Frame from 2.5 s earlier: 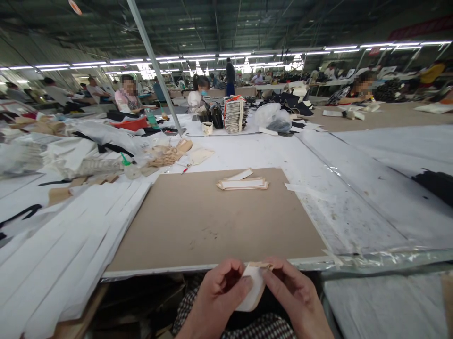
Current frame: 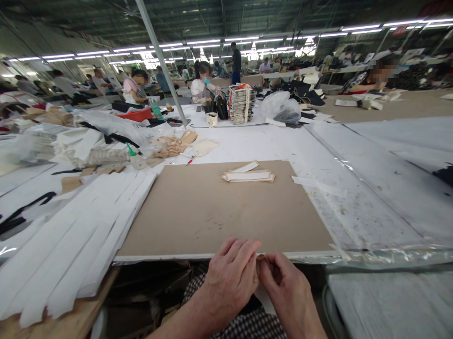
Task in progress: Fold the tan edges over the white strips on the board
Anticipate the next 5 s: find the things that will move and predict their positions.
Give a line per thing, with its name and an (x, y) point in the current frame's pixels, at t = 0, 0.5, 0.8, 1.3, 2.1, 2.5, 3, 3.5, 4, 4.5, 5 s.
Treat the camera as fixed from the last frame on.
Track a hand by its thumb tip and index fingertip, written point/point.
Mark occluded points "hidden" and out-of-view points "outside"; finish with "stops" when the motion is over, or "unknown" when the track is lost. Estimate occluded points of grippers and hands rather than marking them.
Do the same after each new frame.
tan fabric strip with white lining: (265, 299) (263, 296) (264, 298) (269, 296) (270, 296) (271, 295) (264, 291) (260, 255) (250, 246) (250, 243) (250, 242)
left hand: (254, 262)/(262, 259) (250, 256)/(252, 266) (251, 259)/(253, 267) (253, 260)/(254, 270) (253, 260)/(253, 271) (255, 254)/(256, 266) (258, 255)/(254, 263) (252, 232)/(247, 229) (238, 229)/(239, 220) stops
right hand: (259, 261)/(259, 270) (258, 259)/(251, 264) (257, 262)/(252, 268) (261, 260)/(257, 267) (261, 257)/(260, 270) (263, 256)/(255, 263) (263, 262)/(257, 261) (252, 229)/(253, 225) (247, 224)/(241, 220) stops

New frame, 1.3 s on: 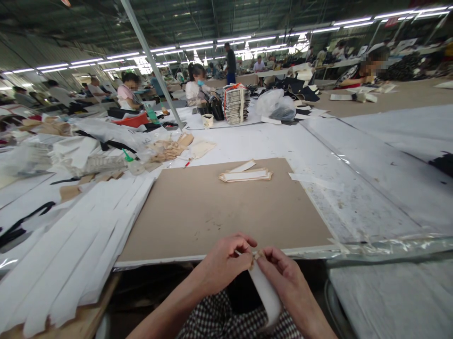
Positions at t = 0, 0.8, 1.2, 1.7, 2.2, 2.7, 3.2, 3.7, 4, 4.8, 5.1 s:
tan fabric strip with white lining: (267, 293) (268, 293) (268, 292) (262, 288) (258, 253) (249, 245) stops
left hand: (250, 258)/(251, 268) (251, 258)/(251, 269) (252, 252)/(253, 264) (254, 253)/(251, 261) (250, 230)/(245, 228) (237, 228)/(237, 220) (236, 228)/(237, 222) (236, 225)/(239, 222) (237, 226)/(243, 217) (237, 222)/(241, 219) (237, 225)/(243, 221)
right hand: (257, 258)/(255, 265) (258, 255)/(258, 268) (259, 254)/(253, 261) (260, 259)/(255, 259) (250, 227)/(252, 224) (245, 223)/(239, 220) stops

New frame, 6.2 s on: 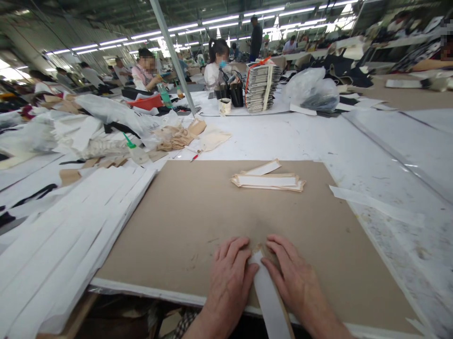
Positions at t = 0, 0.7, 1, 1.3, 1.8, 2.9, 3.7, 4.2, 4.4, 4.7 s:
tan fabric strip with white lining: (270, 301) outside outside outside outside outside outside outside hidden hidden
left hand: (252, 264)/(254, 257) outside outside outside outside outside outside outside outside outside
right hand: (267, 259)/(265, 248) outside/(259, 321) outside outside outside outside unknown

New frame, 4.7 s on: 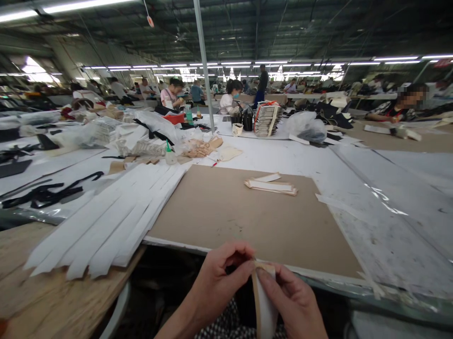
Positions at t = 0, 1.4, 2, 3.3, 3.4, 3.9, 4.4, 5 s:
tan fabric strip with white lining: (265, 305) (272, 315) (282, 314) (281, 315) (280, 317) (281, 320) (279, 318) (278, 307)
left hand: (255, 265)/(255, 258) (256, 266)/(266, 260) (250, 264)/(256, 273) (259, 269)/(264, 272) (261, 270)/(265, 270) (266, 274)/(271, 269) (262, 273)/(271, 270) (254, 265)/(260, 258)
right hand: (261, 274)/(254, 266) (257, 269)/(252, 279) (260, 275)/(265, 292) (261, 272)/(253, 282) (261, 272)/(253, 282) (262, 275)/(254, 280) (262, 274)/(256, 283) (263, 273)/(258, 287)

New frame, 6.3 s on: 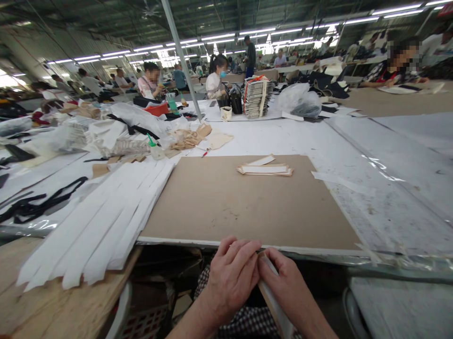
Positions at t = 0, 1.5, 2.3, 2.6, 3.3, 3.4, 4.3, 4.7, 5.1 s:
tan fabric strip with white lining: (275, 305) (258, 242) (256, 237) (256, 237) (256, 238) stops
left hand: (255, 260)/(264, 257) (255, 223)/(258, 221) stops
right hand: (257, 257)/(260, 271) (268, 228)/(264, 225) (266, 221)/(259, 217) (266, 221)/(259, 217) (264, 220)/(257, 216) (263, 221)/(257, 216) (264, 225)/(257, 216) (264, 227)/(257, 216) (265, 223)/(257, 214)

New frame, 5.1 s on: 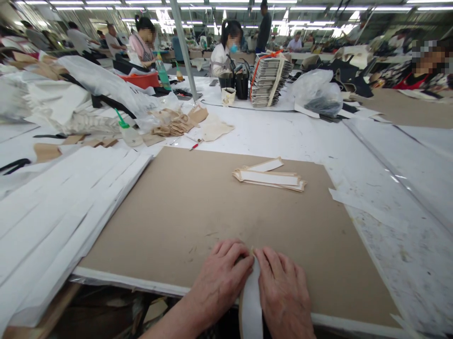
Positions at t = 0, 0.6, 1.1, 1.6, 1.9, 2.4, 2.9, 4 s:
tan fabric strip with white lining: (251, 302) (252, 303) (250, 310) outside outside hidden hidden outside
left hand: (251, 268)/(257, 263) (251, 270)/(257, 264) (253, 270)/(254, 254) (260, 305)/(261, 303) outside outside outside outside
right hand: (268, 269)/(257, 251) (270, 272)/(260, 258) (264, 267)/(265, 254) (266, 300)/(267, 282) outside/(266, 325) unknown

